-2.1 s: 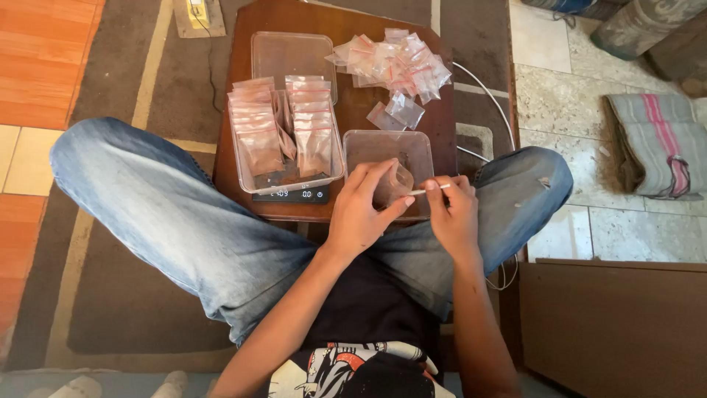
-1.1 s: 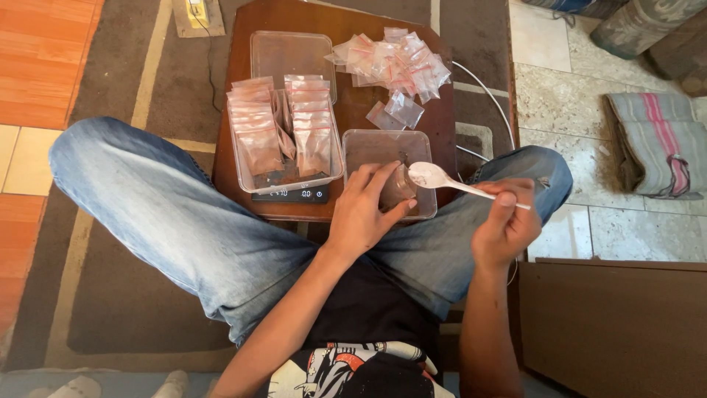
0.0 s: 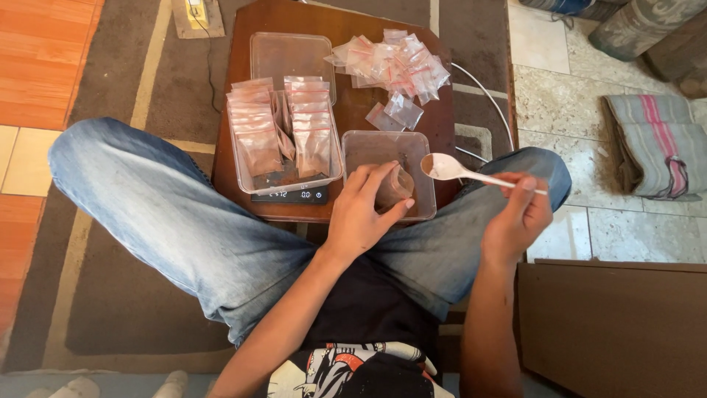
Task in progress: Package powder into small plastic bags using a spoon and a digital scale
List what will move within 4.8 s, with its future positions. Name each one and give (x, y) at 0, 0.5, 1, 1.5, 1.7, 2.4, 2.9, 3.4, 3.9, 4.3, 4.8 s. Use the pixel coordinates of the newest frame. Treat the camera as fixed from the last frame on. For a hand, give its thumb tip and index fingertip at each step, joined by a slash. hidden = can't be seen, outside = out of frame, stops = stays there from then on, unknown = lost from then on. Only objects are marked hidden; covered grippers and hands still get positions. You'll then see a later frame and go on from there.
white plastic spoon: (477, 177) (471, 178) (422, 192) (479, 174) (472, 188) (414, 194) (423, 193) (482, 187) (434, 181) (420, 197) (485, 179)
right hand: (531, 179)/(502, 182) (518, 183)/(493, 181) (443, 181)/(432, 185) (532, 175)/(505, 179) (519, 193)/(496, 192) (434, 179)/(422, 187) (448, 180)/(431, 187) (536, 196)/(510, 193) (469, 179)/(455, 185) (442, 184)/(429, 189) (539, 182)/(512, 186)

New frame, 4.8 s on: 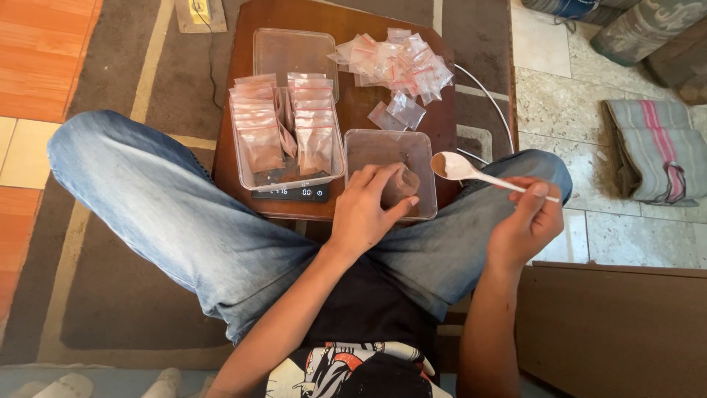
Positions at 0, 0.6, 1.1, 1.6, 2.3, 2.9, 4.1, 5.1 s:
white plastic spoon: (488, 179) (447, 181) (427, 197) (486, 181) (431, 193) hidden (411, 208) (411, 208)
small zip bag of brown powder: (400, 186) (393, 187) (392, 184) (399, 187) (391, 184) (394, 195) (397, 190) (266, 153)
left hand: (413, 203)/(400, 169) (413, 199)/(397, 163) (409, 196)/(394, 161) (412, 203)/(399, 169) (406, 197)/(397, 161) (399, 194)/(400, 153) (385, 221)/(382, 202) (309, 225)/(315, 215)
right hand: (542, 183)/(515, 186) (484, 182)/(466, 187) (451, 185)/(436, 191) (539, 189)/(511, 188) (451, 183)/(449, 180) (406, 200)/(404, 185) (408, 189)/(407, 179) (261, 152)/(256, 135)

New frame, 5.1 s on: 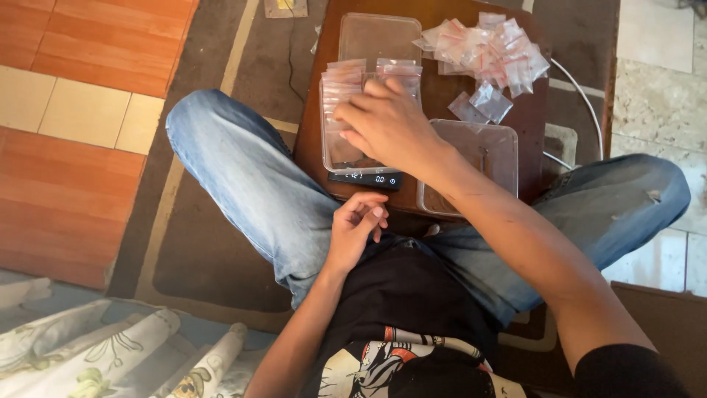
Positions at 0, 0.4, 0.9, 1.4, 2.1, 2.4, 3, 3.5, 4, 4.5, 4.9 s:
small zip bag of brown powder: (347, 135) (347, 138) (347, 138) (352, 139) (375, 141) (440, 171) (483, 205) (533, 186) (520, 153) (505, 159) (505, 161)
left hand: (380, 210)/(386, 200) (387, 208)/(393, 201) (414, 227)/(417, 220) (411, 227)/(415, 220) (394, 219)/(396, 210) (417, 191)/(413, 151) (468, 202)/(475, 202) (459, 202)/(475, 199) (366, 207)/(385, 199) (361, 203)/(378, 196) (361, 202)/(380, 195)
right hand: (345, 133)/(342, 116) (560, 67)/(563, 52) (603, 104)/(603, 91) (358, 123)/(358, 109) (398, 136)/(400, 132) (467, 154)/(469, 160) (492, 239)/(479, 171) (558, 208)/(524, 161) (498, 172)/(503, 130) (497, 181)/(500, 144) (495, 183)/(500, 146)

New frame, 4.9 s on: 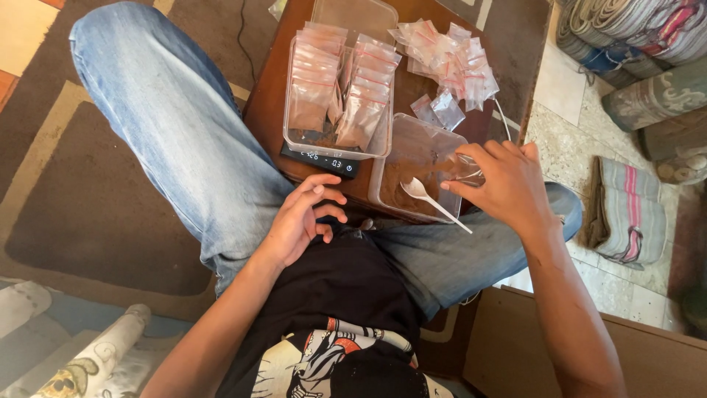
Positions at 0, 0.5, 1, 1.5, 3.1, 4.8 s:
small zip bag of brown powder: (460, 170) (484, 170) (537, 181) (523, 143) (316, 115) (316, 115)
left hand: (321, 187)/(340, 182) (323, 187)/(340, 181) (319, 190)/(335, 181) (327, 191)/(342, 183) (323, 190)/(339, 185) (332, 199)/(339, 188)
right hand: (449, 189)/(461, 156) (478, 183)/(480, 151) (571, 198)/(526, 153) (530, 136)/(530, 134) unknown

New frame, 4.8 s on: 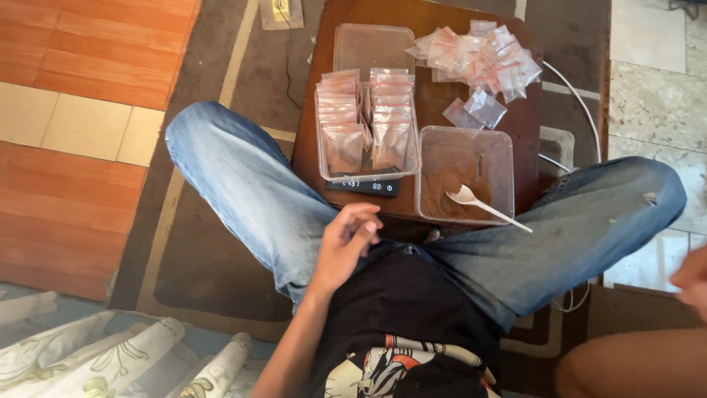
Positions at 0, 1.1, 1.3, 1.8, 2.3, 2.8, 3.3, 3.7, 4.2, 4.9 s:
white plastic spoon: (487, 207) (487, 207) (487, 207) (487, 207) (487, 207) (492, 204) (562, 190) (564, 198) (544, 186) (588, 175)
small zip bag of brown powder: (344, 148) (365, 159) (414, 192) (427, 202) (391, 197) (421, 204) (465, 182) (480, 184) (493, 194) (404, 147)
left hand: (370, 220)/(375, 209) (364, 163)/(362, 160) (409, 180)/(418, 178) (452, 218)/(423, 169) (397, 208)/(397, 162) (442, 223)/(427, 179) (478, 199)/(468, 157) (492, 205)/(487, 155) (498, 213)/(500, 168) (432, 157)/(405, 114)
right hand: (657, 284)/(655, 280) (484, 226)/(490, 213) (411, 227)/(426, 203) (428, 215)/(436, 225) (512, 211)/(536, 200) (511, 213)/(512, 211) (604, 208)/(595, 208) (602, 208)/(594, 207) (561, 189)/(559, 183) (642, 168)/(624, 177)

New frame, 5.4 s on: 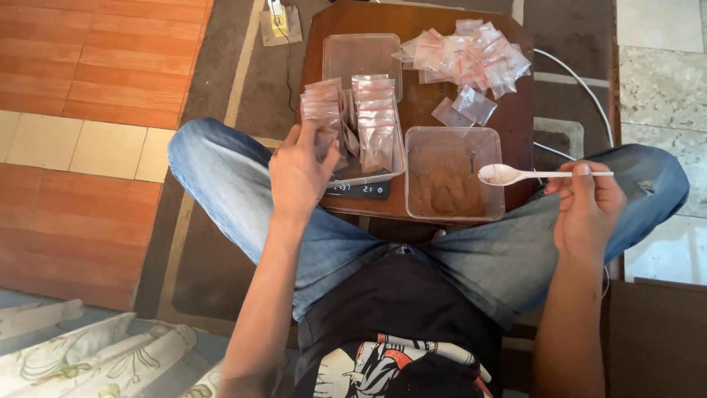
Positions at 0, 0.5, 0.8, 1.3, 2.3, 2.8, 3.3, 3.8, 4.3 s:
white plastic spoon: (541, 175) (539, 176) (540, 175) (539, 176) (537, 177) (516, 178) (486, 187) (523, 183) (530, 201)
small zip bag of brown powder: (325, 146) (332, 152) (332, 152) (332, 152) (331, 153) (334, 178) (388, 211) (430, 214) (446, 213)
left hand: (333, 146)/(319, 132) (338, 147)/(326, 125) (321, 152)/(319, 120) (323, 139)/(323, 125) (308, 153)/(309, 150) (299, 146)/(304, 140) (420, 223)/(410, 180) (454, 235)/(443, 174) (467, 235)/(460, 167)
right hand: (582, 165)/(567, 171) (579, 167)/(564, 172) (580, 166)/(565, 171) (577, 167)/(562, 171) (571, 169)/(560, 172) (540, 172)/(531, 172) (502, 180)/(497, 180) (560, 174)/(547, 173) (574, 187)/(559, 187)

